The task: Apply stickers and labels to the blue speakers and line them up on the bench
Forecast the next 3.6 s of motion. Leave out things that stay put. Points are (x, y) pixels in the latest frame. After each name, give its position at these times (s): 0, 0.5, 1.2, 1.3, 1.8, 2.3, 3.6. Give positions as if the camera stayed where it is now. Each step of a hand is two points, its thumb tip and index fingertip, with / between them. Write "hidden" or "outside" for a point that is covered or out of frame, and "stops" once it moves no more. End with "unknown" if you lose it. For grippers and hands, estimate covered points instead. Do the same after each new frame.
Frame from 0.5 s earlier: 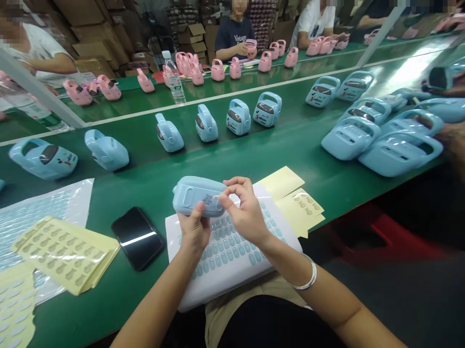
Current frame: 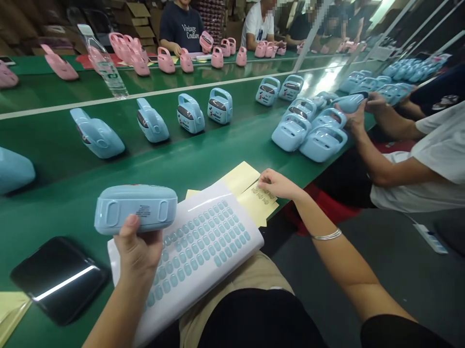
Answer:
light blue speaker with handle: (136, 209) (148, 209) (131, 212) (126, 215) (109, 222) (116, 219) outside
small clear printed label: (143, 211) (158, 213) (152, 213) (149, 216) (135, 222) (132, 227) hidden
left hand: (144, 211)/(135, 197) (148, 214)/(133, 199) (139, 218)/(95, 213) (140, 219)/(86, 219) (121, 231)/(54, 221) (110, 234)/(83, 206) (72, 215)/(80, 211)
right hand: (257, 183)/(261, 186) (214, 186)/(216, 181) (154, 225)/(139, 215) (153, 225)/(140, 216) (149, 225)/(135, 212) (161, 176)/(158, 177) unknown

